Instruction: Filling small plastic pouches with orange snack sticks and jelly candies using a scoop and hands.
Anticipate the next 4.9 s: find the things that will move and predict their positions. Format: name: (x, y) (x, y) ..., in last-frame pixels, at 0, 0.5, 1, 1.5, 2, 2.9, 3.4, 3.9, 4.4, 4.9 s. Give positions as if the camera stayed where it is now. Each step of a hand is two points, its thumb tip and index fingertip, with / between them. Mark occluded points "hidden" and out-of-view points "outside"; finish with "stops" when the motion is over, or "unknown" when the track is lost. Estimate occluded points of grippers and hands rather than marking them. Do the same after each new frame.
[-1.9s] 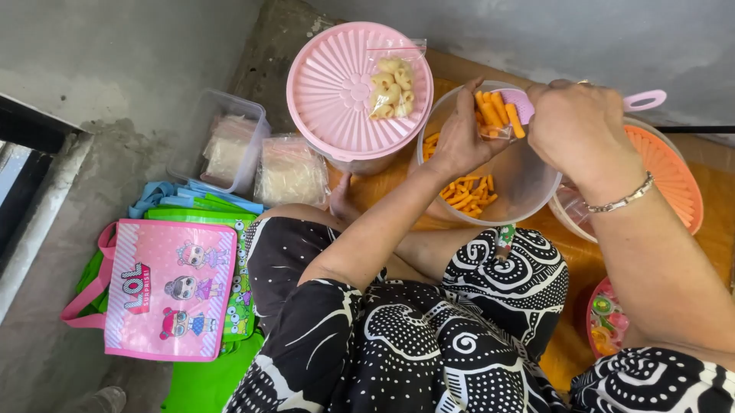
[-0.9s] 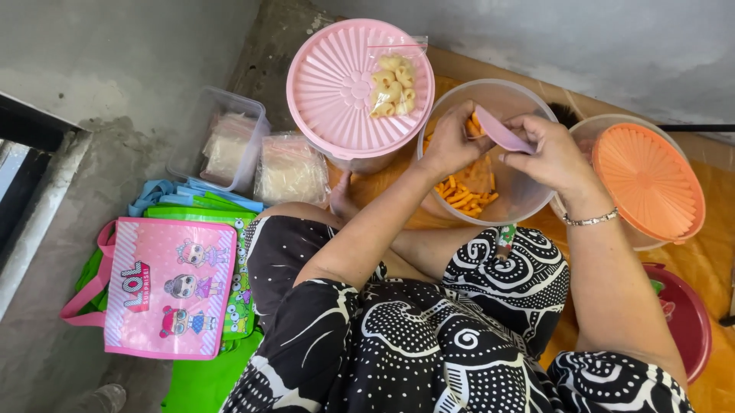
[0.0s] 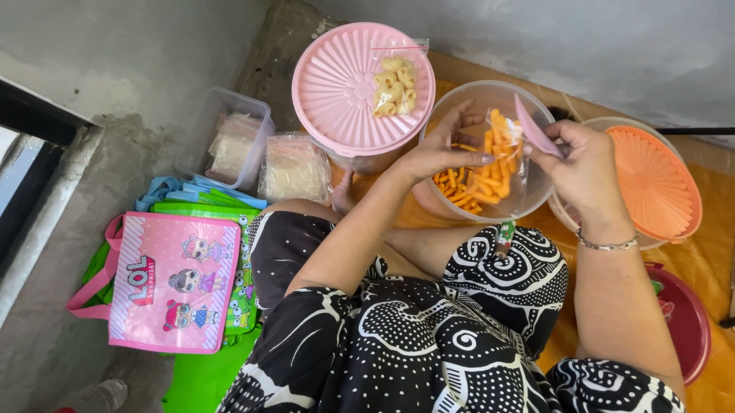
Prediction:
lilac plastic scoop: (535, 130) (578, 154) (579, 173) (594, 192) (573, 154) (584, 159) (564, 177) (566, 190) (566, 199) (575, 255)
clear pouch of orange snack sticks: (500, 155) (517, 151) (513, 175) (508, 190) (503, 165) (532, 145) (525, 155) (525, 166) (541, 167) (508, 249)
left hand: (484, 160)/(476, 103) (489, 186)/(501, 163) (499, 220)/(500, 184) (483, 229)/(500, 184) (470, 200)/(468, 140) (453, 204)/(453, 183) (452, 209)/(452, 188) (453, 214)/(455, 196) (457, 219)/(460, 198) (479, 277)/(485, 195)
right hand: (524, 150)/(529, 140) (556, 177)/(566, 155) (551, 184)/(566, 174) (559, 199)/(580, 184) (542, 171)/(561, 165) (577, 157)/(578, 171) (563, 175)/(563, 185) (555, 192)/(563, 202) (551, 204)/(556, 206) (544, 262)/(551, 248)

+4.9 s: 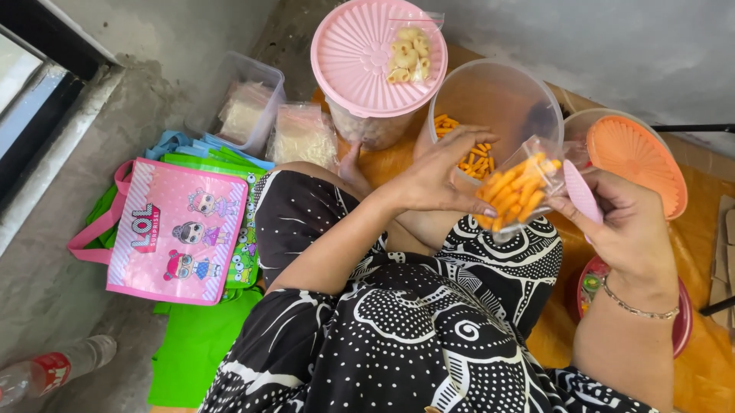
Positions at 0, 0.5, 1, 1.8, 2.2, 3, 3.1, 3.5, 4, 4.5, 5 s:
lilac plastic scoop: (581, 193) (575, 194) (528, 188) (519, 206) (520, 213) (536, 206) (526, 206) (508, 229) (547, 205) (520, 206) (505, 213)
clear pouch of orange snack sticks: (518, 190) (501, 210) (489, 225) (471, 238) (469, 243) (470, 216) (469, 222) (460, 231) (480, 212) (474, 225) (460, 225)
left hand: (489, 215)/(499, 139) (505, 238)/(532, 184) (501, 236)/(521, 205) (498, 226)/(521, 211) (496, 234)/(521, 211) (492, 204)/(503, 187) (495, 202)/(511, 188) (492, 207)/(509, 183) (480, 232)/(497, 203) (488, 237)/(498, 214) (480, 242)/(492, 206)
right hand: (551, 201)/(558, 188) (547, 207)/(544, 192) (512, 201)/(530, 200) (511, 217)/(498, 198) (507, 229)/(497, 204) (512, 215)/(517, 199) (506, 215)/(511, 200) (498, 234)/(490, 224) (519, 205)/(523, 200) (504, 203)/(501, 189) (512, 213)/(500, 199)

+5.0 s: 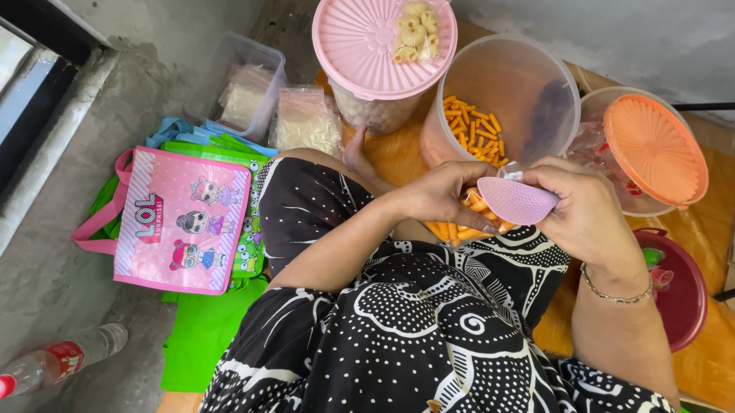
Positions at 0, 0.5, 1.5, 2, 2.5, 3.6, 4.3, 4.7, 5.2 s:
lilac plastic scoop: (519, 201) (506, 209) (506, 192) (513, 177) (531, 190) (548, 189) (522, 207) (528, 204) (547, 200)
clear pouch of orange snack sticks: (471, 213) (464, 226) (476, 228) (470, 213) (475, 204) (492, 208) (482, 213) (483, 200) (482, 202)
left hand: (492, 231)/(505, 193) (486, 219)/(499, 212) (488, 219)/(508, 207) (486, 196)/(501, 199) (484, 187)/(512, 174) (500, 206)/(519, 174) (500, 194)/(519, 185) (495, 184)/(511, 182) (494, 188)/(506, 177)
right hand: (526, 200)/(514, 186) (522, 203)/(495, 179) (504, 208)/(492, 192) (499, 196)/(498, 190) (512, 211)/(517, 187) (528, 193)/(533, 186) (508, 210)/(502, 182) (525, 211)/(525, 199) (520, 199)/(526, 190)

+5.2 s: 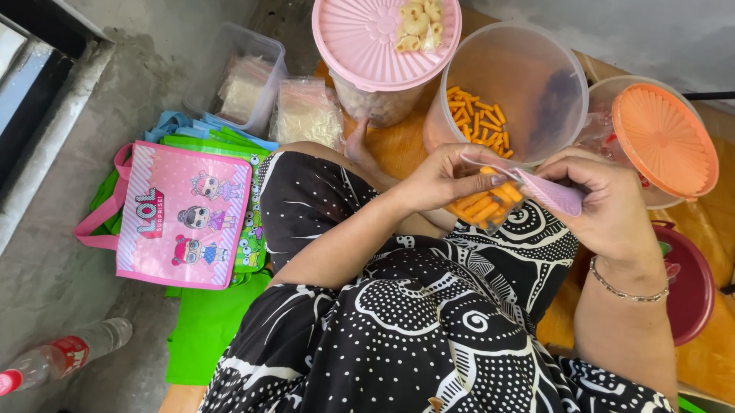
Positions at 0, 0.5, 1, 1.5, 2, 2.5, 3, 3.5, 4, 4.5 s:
lilac plastic scoop: (552, 194) (570, 138) (528, 109) (520, 115) (486, 129) (489, 113) (524, 82) (518, 121) (514, 137) (517, 144)
clear pouch of orange snack sticks: (486, 196) (471, 177) (450, 164) (437, 158) (426, 145) (422, 145) (436, 139) (448, 166) (449, 176) (457, 182)
single orange snack stick: hidden hidden hidden hidden hidden (470, 104) (513, 66) (498, 118) (500, 129) hidden
left hand: (498, 181)/(510, 170) (474, 173)/(481, 143) (462, 153)/(467, 130) (450, 144)/(457, 134) (438, 134)/(442, 122) (435, 134)/(437, 124) (452, 131)/(454, 120) (483, 167)/(497, 133) (484, 178)/(494, 134) (497, 148)/(500, 147)
right hand: (524, 193)/(531, 183) (570, 157)/(555, 132) (532, 111)/(538, 103) (532, 112)/(528, 116) (494, 118)/(481, 119) (499, 112)/(492, 101) (542, 85)/(527, 70) (539, 118)/(517, 99) (537, 133)/(512, 112) (550, 141)/(521, 119)

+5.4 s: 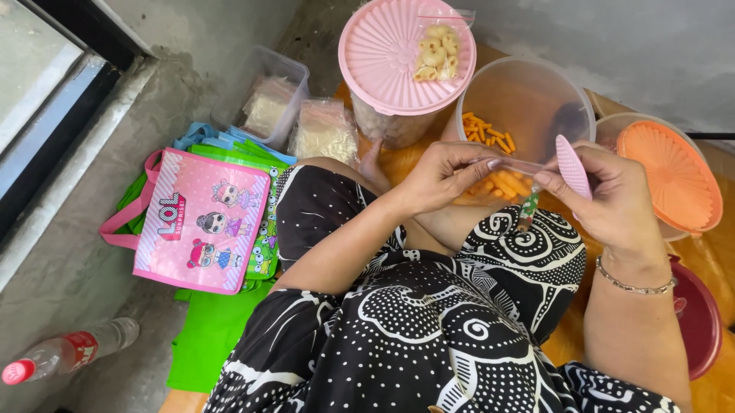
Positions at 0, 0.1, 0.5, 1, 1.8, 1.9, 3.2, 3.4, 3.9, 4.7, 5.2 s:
lilac plastic scoop: (573, 169) (564, 173) (580, 183) (556, 205) (564, 196) (569, 201) (552, 198) (558, 201) (568, 200) (533, 214) (518, 217)
clear pouch of orange snack sticks: (502, 182) (500, 188) (501, 196) (503, 206) (482, 201) (486, 201) (494, 210) (499, 207) (497, 214) (482, 225) (476, 230)
left hand: (494, 165)/(509, 161) (496, 160)/(511, 157) (505, 177)/(513, 170) (511, 191)/(523, 188) (494, 176)/(488, 182) (493, 182)/(487, 186) (508, 194)/(497, 196) (506, 208)/(500, 201) (505, 200)/(497, 201) (480, 210)/(473, 206) (495, 212)/(486, 209)
right hand: (538, 177)/(542, 174) (529, 190)/(530, 166) (535, 183)/(546, 177) (521, 202)/(530, 195) (529, 198)/(534, 191) (531, 199)/(537, 206) (517, 200)/(520, 189) (522, 200)/(526, 201) (522, 201)/(526, 199) (507, 217)/(510, 207) (491, 222)/(495, 212)

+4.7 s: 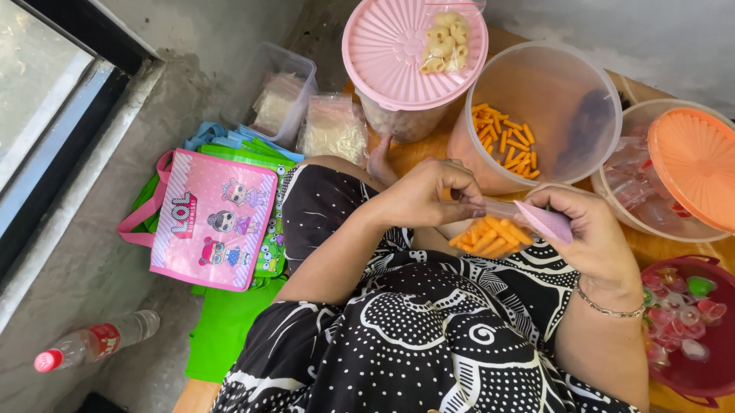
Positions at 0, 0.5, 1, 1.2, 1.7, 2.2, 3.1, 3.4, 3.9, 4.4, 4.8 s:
lilac plastic scoop: (546, 221) (528, 225) (548, 230) (569, 233) (595, 219) (610, 221) (603, 202) (603, 203) (581, 208) outside outside
clear pouch of orange snack sticks: (491, 231) (484, 236) (488, 217) (492, 210) (493, 222) (504, 219) (407, 32) (404, 51) stops
left hand: (485, 218)/(477, 214) (501, 220)/(491, 217) (491, 194)/(480, 199) (491, 190)/(480, 196) (497, 205)/(499, 203) (496, 202)/(487, 203) (385, 53)/(374, 59) (456, 143)/(447, 149) (361, 205)/(357, 179) (368, 165)/(374, 162) (390, 183)/(381, 179)
right hand: (516, 224)/(520, 214) (499, 229)/(503, 218) (524, 232)/(524, 221) (542, 233)/(540, 230) (547, 226)/(554, 204) (556, 216)/(561, 206) (567, 197)/(563, 200) (568, 199)/(564, 200) (565, 217)/(550, 213) (723, 219)/outside (717, 226)/(720, 233)

